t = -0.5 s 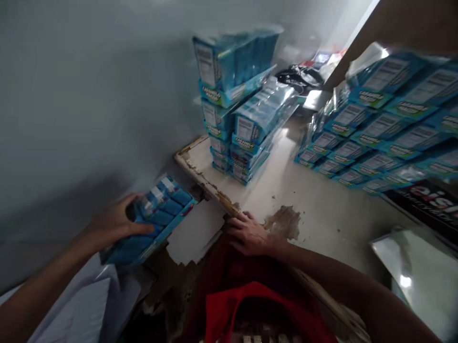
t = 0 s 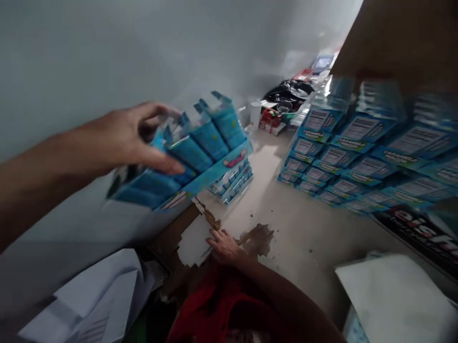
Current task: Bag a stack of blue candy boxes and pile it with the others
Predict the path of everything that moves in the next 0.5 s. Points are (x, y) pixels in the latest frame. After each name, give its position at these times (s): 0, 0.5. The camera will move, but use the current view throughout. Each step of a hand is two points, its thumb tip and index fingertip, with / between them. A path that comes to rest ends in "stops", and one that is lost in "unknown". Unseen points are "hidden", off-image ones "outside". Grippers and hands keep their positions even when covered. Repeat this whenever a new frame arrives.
bagged pack of blue candy boxes: (169, 188) (192, 116)
right hand: (212, 253)/(207, 244) (284, 311)/(278, 287)

